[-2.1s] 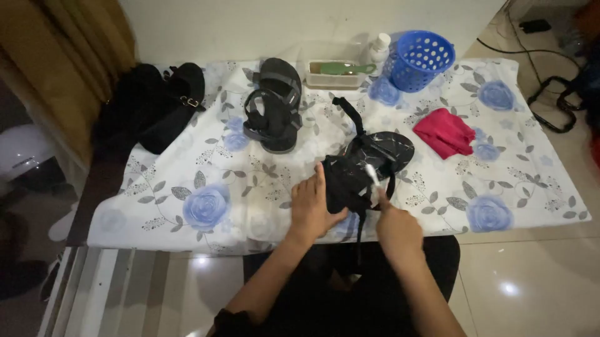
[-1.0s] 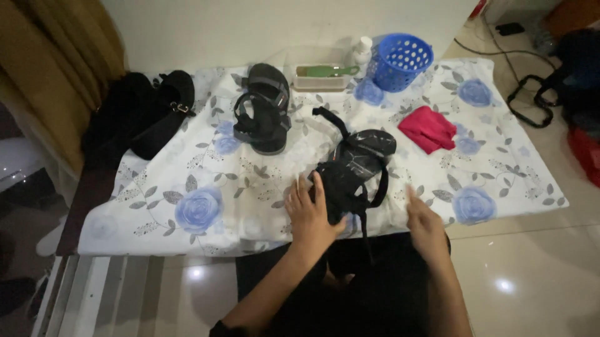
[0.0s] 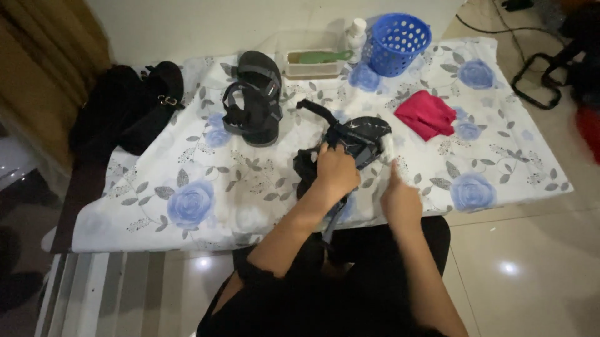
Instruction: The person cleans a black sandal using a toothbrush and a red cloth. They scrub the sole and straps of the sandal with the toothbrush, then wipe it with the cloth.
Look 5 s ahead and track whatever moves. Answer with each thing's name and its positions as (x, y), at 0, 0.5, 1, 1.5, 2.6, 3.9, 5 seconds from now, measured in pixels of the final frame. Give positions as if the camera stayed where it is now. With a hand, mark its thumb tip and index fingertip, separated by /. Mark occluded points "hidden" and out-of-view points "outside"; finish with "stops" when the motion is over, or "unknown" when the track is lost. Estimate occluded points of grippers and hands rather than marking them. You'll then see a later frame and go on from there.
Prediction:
white and yellow toothbrush: (392, 162) (390, 160) (382, 176) (382, 167) (360, 187) (381, 175) (348, 158)
left hand: (357, 170)/(344, 170) (356, 175)/(350, 183) (326, 180)/(325, 175) (325, 181)/(320, 175) stops
right hand: (395, 193)/(396, 162) (395, 189)/(393, 163) (389, 208)/(383, 177) (386, 193)/(383, 170) (371, 215)/(365, 198) (392, 200)/(388, 187) (354, 185)/(349, 159)

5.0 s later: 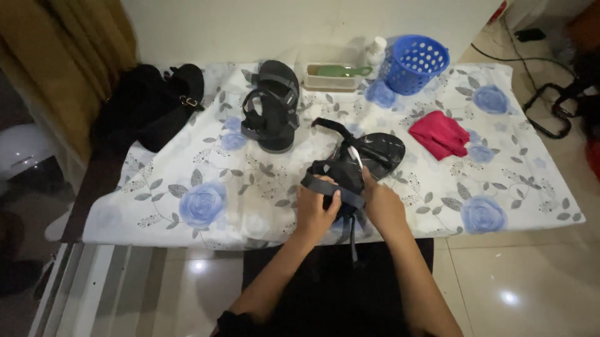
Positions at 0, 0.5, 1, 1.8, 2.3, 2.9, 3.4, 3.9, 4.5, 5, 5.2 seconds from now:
white and yellow toothbrush: (362, 168) (362, 170) (353, 159) (376, 159) (358, 171) (362, 153) (368, 183) (395, 182) (378, 201) (396, 180) (383, 199)
right hand: (366, 195)/(363, 169) (376, 189)/(365, 178) (368, 182)/(359, 170) (382, 175)/(377, 162) (368, 203)/(359, 173) (368, 171)/(362, 152) (380, 206)/(372, 204) (404, 208)/(398, 188) (382, 225)/(379, 208) (403, 205)/(401, 183) (391, 223)/(395, 225)

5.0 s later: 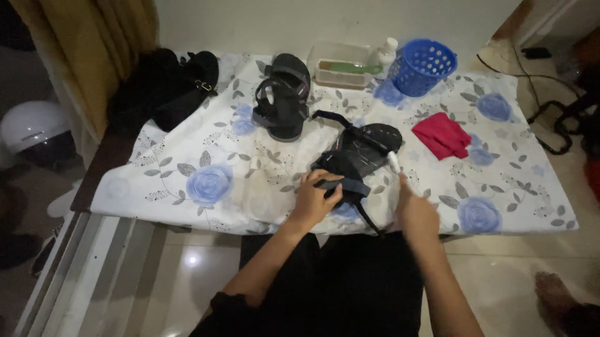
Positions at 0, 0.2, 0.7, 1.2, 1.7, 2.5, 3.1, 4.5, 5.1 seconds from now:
black sandal with loose straps: (357, 159) (357, 160) (357, 159) (358, 159) (357, 162) (359, 160) (363, 166) (369, 159) (370, 155)
white and yellow toothbrush: (399, 173) (385, 192) (390, 184) (399, 186) (398, 188) (426, 165) (409, 167) (358, 72) (346, 67)
left hand: (339, 185)/(342, 179) (341, 185)/(344, 178) (340, 185)/(344, 178) (344, 187)/(331, 199) (336, 198)/(334, 177) (345, 176)/(357, 160) (368, 148)/(365, 153) (371, 187)/(361, 176) (368, 182)/(360, 165)
right hand: (405, 197)/(403, 177) (392, 215)/(395, 217) (389, 211)/(389, 194) (401, 206)/(402, 189) (398, 204)/(398, 193) (400, 182)/(437, 167) (398, 189)/(415, 168) (373, 81)/(366, 79) (353, 71)/(350, 74)

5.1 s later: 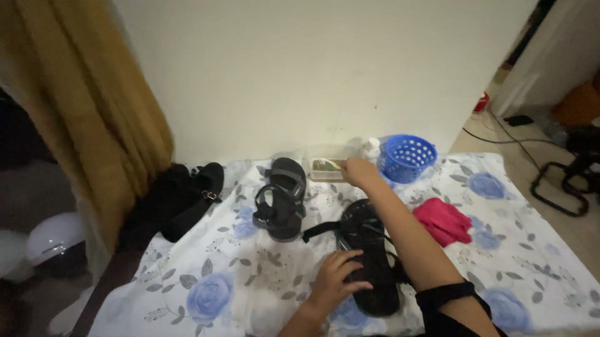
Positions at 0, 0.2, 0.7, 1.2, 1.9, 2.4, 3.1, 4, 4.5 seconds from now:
white and yellow toothbrush: (337, 167) (358, 165) (422, 289) (384, 333) (383, 312) (369, 297) (354, 311) (364, 318) (385, 316)
left hand: (372, 287)/(361, 268) (369, 274)/(357, 260) (366, 278)/(366, 273) (365, 273)/(359, 276) (362, 266)/(355, 274) (363, 266)/(356, 271) (351, 261)/(351, 269) stops
right hand: (344, 170)/(343, 171) (365, 174)/(359, 162) (426, 326)/(430, 300) outside outside/(385, 321) (376, 328)/(368, 292) outside/(356, 311) outside/(368, 324) outside/(388, 319)

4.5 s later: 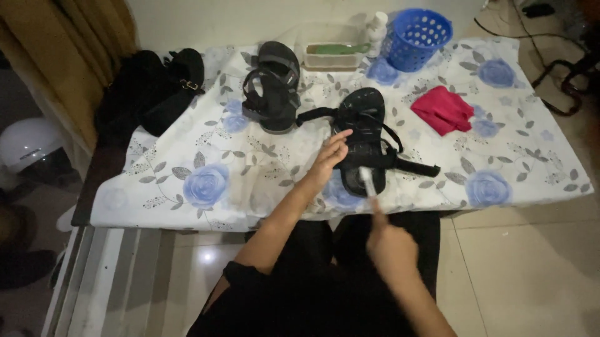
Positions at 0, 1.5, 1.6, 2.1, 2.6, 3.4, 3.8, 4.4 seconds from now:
white and yellow toothbrush: (373, 195) (363, 197) (372, 210) (392, 192) (363, 200) (360, 189) (362, 189) (381, 177)
left hand: (346, 147)/(351, 151) (347, 148)/(348, 157) (348, 149)/(348, 160) (347, 148)/(346, 161) (347, 149)/(348, 158) (347, 151)/(342, 162) (348, 150)/(343, 159) (348, 153)/(347, 161)
right hand: (379, 235)/(376, 197) (374, 238)/(367, 202) (382, 251)/(374, 215) (397, 228)/(395, 196) (372, 242)/(367, 208) (365, 226)/(361, 193) (367, 228)/(364, 196) (378, 200)/(381, 172)

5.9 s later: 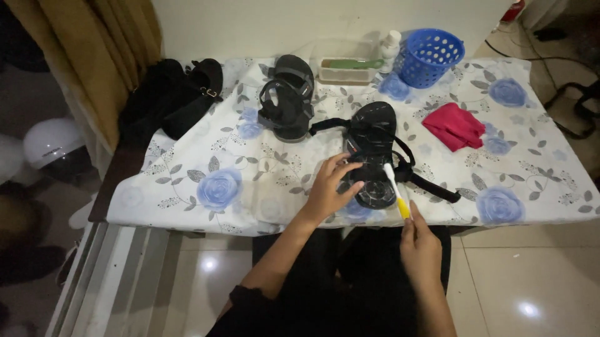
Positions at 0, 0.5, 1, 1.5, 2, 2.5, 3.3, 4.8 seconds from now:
white and yellow toothbrush: (399, 198) (410, 183) (407, 176) (379, 182) (402, 183) (383, 186) (393, 214) (365, 213)
left hand: (362, 185)/(362, 166) (354, 164)/(353, 149) (355, 163)/(358, 151) (354, 165)/(358, 153) (356, 169)/(358, 157) (356, 169)/(357, 160) (343, 170)/(351, 168) (354, 183)/(352, 164)
right hand: (409, 222)/(412, 203) (416, 197)/(409, 208) (404, 186)/(412, 202) (378, 193)/(388, 211) (399, 192)/(407, 212) (383, 197)/(391, 215) (398, 232)/(402, 235) (366, 233)/(376, 231)

